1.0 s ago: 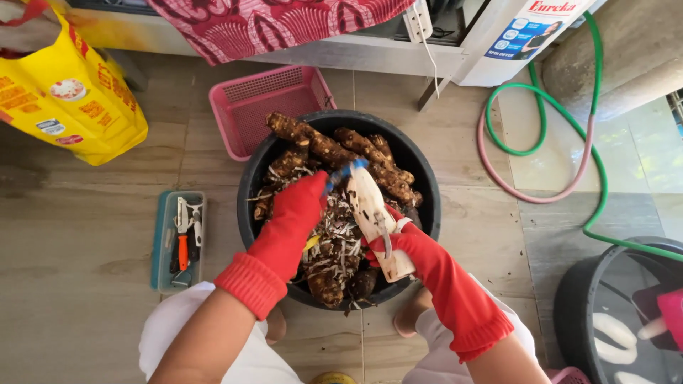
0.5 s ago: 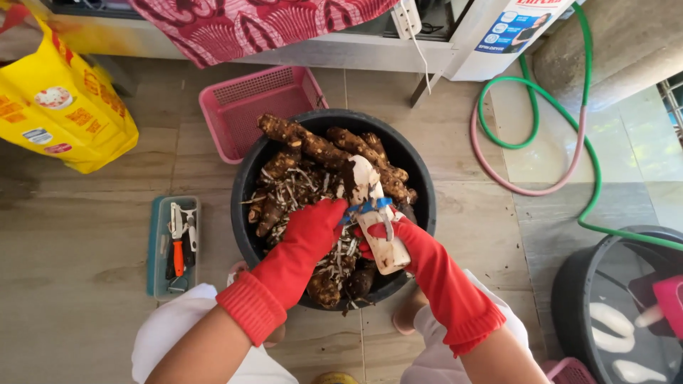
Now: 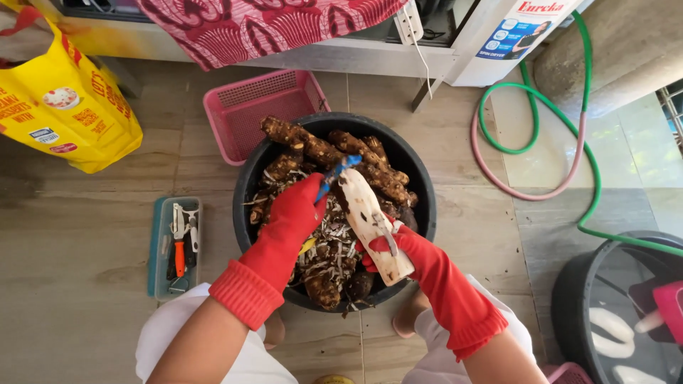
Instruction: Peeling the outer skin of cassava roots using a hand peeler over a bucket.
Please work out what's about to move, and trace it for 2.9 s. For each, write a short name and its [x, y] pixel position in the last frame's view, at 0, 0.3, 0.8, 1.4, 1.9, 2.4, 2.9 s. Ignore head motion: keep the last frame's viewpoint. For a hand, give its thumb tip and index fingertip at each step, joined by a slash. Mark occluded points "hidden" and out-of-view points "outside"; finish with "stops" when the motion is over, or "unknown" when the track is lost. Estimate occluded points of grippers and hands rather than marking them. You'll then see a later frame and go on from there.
blue hand peeler: [334, 175] [320, 168] [331, 163] [332, 177] [334, 162] [366, 204] [362, 177]
mostly peeled white cassava root: [374, 225] [372, 230] [371, 234] [369, 240] [385, 222] stops
left hand: [326, 197]/[324, 179] [314, 187]/[311, 176] [348, 177]/[350, 171] [312, 199]/[310, 193] [335, 183]/[333, 188] [355, 216]/[358, 206] [344, 198]/[346, 207]
right hand: [374, 245]/[370, 214] [375, 253]/[369, 218] [364, 227]/[354, 213] [351, 257]/[359, 211] [363, 221]/[376, 206] [361, 218]/[372, 207] [376, 218]/[376, 207]

